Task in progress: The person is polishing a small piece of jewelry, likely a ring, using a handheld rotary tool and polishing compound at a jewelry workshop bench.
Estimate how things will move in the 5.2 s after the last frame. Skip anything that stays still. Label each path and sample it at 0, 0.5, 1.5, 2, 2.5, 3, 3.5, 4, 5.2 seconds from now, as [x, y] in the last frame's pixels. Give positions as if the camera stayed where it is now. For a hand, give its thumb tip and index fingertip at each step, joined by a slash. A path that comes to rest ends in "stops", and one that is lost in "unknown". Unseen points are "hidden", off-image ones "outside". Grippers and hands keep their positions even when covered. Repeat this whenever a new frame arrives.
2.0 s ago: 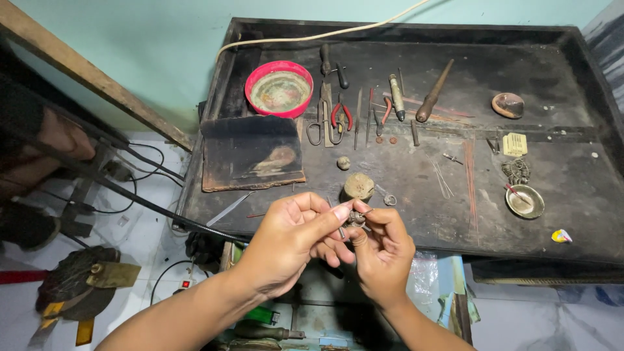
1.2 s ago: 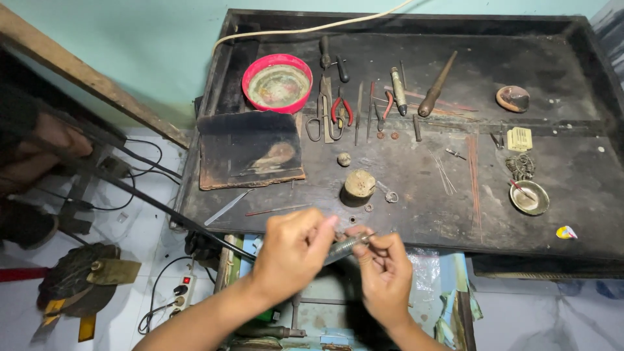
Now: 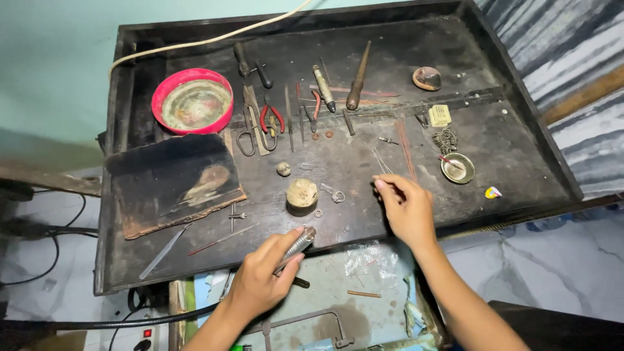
silver rotary tool handpiece: [294, 250] [298, 249] [298, 252] [302, 251] [302, 251] [309, 267] [316, 281] [309, 261] [282, 230]
small wooden drawer: [474, 241] [474, 241] [467, 229] [488, 242] [494, 257] [492, 244] stops
black cloth face mask: hidden hidden hidden [483, 243] [483, 243] [483, 243] [472, 239] [486, 237] [474, 270]
left hand: [299, 258]/[301, 230] [300, 258]/[303, 232] [302, 262]/[304, 235] [304, 262]/[305, 235] [306, 261]/[307, 234] [307, 280]/[313, 252] [308, 293]/[318, 275] [302, 268]/[309, 252] [284, 245]/[280, 221]
right hand: [379, 184]/[374, 182] [496, 214]/[498, 221] [468, 229]/[471, 225] [494, 280]/[497, 277] [506, 299]/[514, 300] [525, 246]/[537, 243] [488, 231]/[492, 225] [509, 249]/[509, 246] [480, 257]/[478, 260]

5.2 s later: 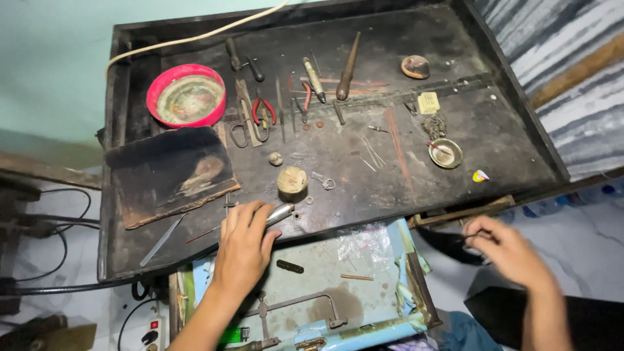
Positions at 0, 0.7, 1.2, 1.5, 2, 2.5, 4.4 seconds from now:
silver rotary tool handpiece: [274, 216] [262, 223] stops
black cloth face mask: [452, 245] [495, 251] [475, 248] [384, 268] [318, 247] [332, 218] hidden
left hand: [277, 231]/[272, 208] [452, 255]/[439, 178] [447, 215]/[415, 225] [383, 222]/[350, 216] [344, 226]/[321, 242] [367, 259]/[347, 229] outside/[224, 344]
right hand: [469, 240]/[467, 243] [522, 206]/[522, 206] [513, 207]/[514, 210] [451, 207]/[456, 210] [390, 210]/[396, 212] [389, 210]/[376, 209] [457, 264]/[452, 243]

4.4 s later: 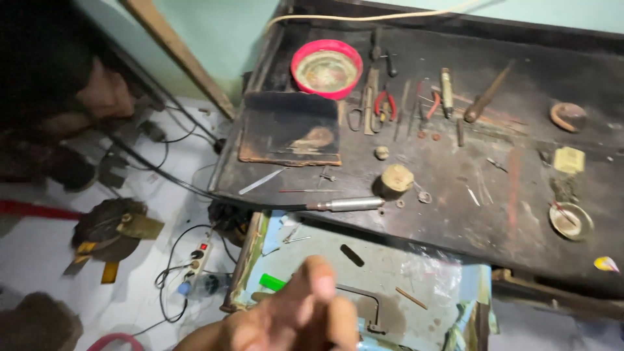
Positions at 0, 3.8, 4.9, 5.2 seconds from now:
small wooden drawer: [556, 295] [556, 295] [565, 297] [554, 325]
right hand: [524, 338]/[529, 313] outside [531, 307]/[529, 303] [568, 336]/[572, 338]

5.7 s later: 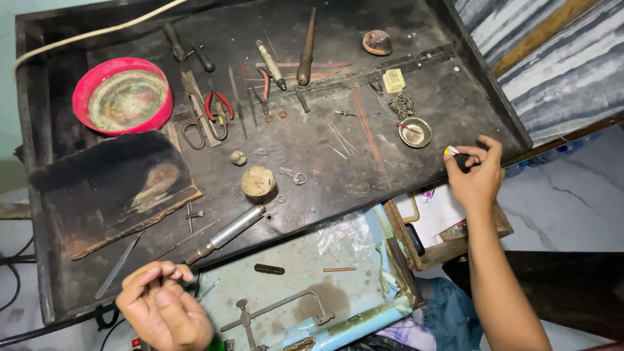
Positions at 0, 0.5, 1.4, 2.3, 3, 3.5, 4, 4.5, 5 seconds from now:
silver rotary tool handpiece: [235, 228] [235, 228] [235, 228] [235, 228] [238, 222] [235, 240] [229, 255] [244, 258] [242, 256]
small wooden drawer: [449, 222] [449, 222] [449, 222] [426, 195] hidden hidden hidden [412, 207] [412, 207]
small yellow and white packet: [450, 152] [432, 202] hidden hidden hidden hidden hidden hidden hidden
short metal mandrel bit: [345, 113] [345, 113] [345, 113] [345, 113] [345, 113] [341, 113] [301, 178] [289, 221] [279, 224]
left hand: [161, 293]/[152, 275] [161, 291]/[152, 274] [164, 281]/[159, 264] [158, 279]/[154, 263] [242, 240]/[226, 226] [233, 253]/[231, 227] [237, 260]/[234, 243] [252, 267]/[255, 251] [245, 265]/[254, 250]
right hand: [449, 156]/[478, 141] [433, 209]/[445, 197] [446, 218]/[454, 210] [431, 174]/[452, 166] [345, 160]/[356, 149] [343, 119]/[338, 108] [310, 170]/[305, 166] [291, 225]/[288, 214] [282, 229]/[278, 221]

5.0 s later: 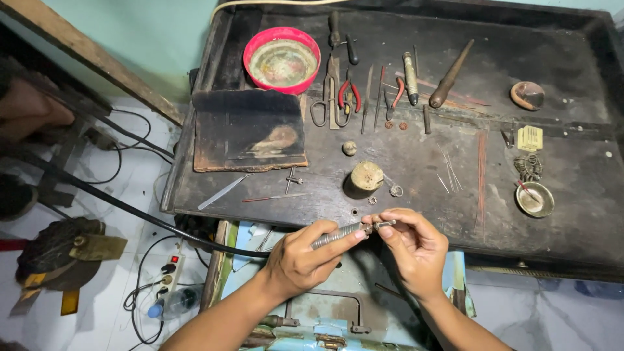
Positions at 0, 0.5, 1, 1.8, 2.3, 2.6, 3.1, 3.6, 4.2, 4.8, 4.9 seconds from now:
silver rotary tool handpiece: [337, 235] [338, 234] [333, 230] [332, 227] [333, 225] [334, 225] [342, 211] [345, 208] [344, 212] stops
short metal mandrel bit: [385, 223] [384, 222] [375, 216] [371, 211] [369, 210] [370, 210] [384, 197] [389, 193] [387, 199] stops
left hand: [334, 243]/[358, 235] [334, 245]/[358, 232] [333, 241]/[352, 226] [330, 237]/[349, 222] [328, 234]/[348, 220] [331, 236]/[349, 220] [337, 224]/[359, 208] [345, 219]/[364, 203] [344, 221]/[367, 207] stops
right hand: [384, 229]/[384, 219] [381, 229]/[385, 214] [382, 232]/[385, 202] [481, 200]/[488, 190] [456, 198]/[464, 187] [448, 198]/[452, 187] [430, 200]/[426, 183] [380, 217]/[379, 185] [374, 216]/[380, 186] [373, 216]/[375, 190] [373, 216]/[375, 190]

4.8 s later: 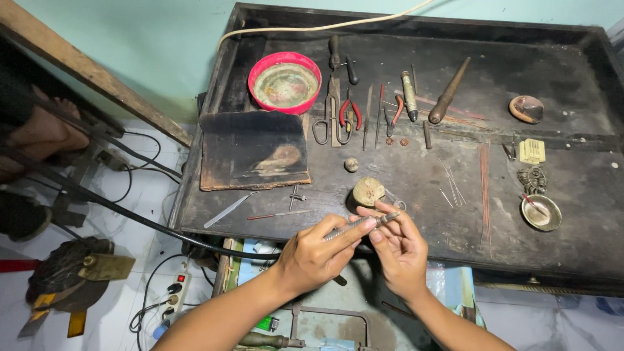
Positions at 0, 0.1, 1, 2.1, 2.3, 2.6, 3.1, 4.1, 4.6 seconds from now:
silver rotary tool handpiece: [346, 229] [346, 229] [348, 229] [351, 231] [355, 232] [360, 236] [365, 243] [387, 237] [394, 239]
small metal chuck key: [296, 197] [296, 197] [296, 197] [296, 197] [296, 197] [296, 197] [297, 201] [395, 243] hidden
short metal mandrel bit: [391, 216] [391, 216] [390, 217] [393, 220] [394, 219] [404, 219] [416, 221] [406, 231] [411, 234]
left hand: [348, 238]/[369, 224] [348, 238]/[369, 224] [348, 239]/[368, 224] [351, 241]/[370, 226] [354, 243]/[366, 223] [354, 240]/[348, 205] [293, 203]/[291, 195] [385, 250]/[394, 234] [393, 254]/[397, 247]
right hand: [374, 232]/[377, 205] [374, 232]/[376, 206] [374, 233]/[375, 209] [377, 233]/[375, 209] [382, 234]/[382, 208] [382, 236]/[375, 217] [398, 242]/[389, 215] [387, 247]/[390, 226] [391, 249]/[391, 226]

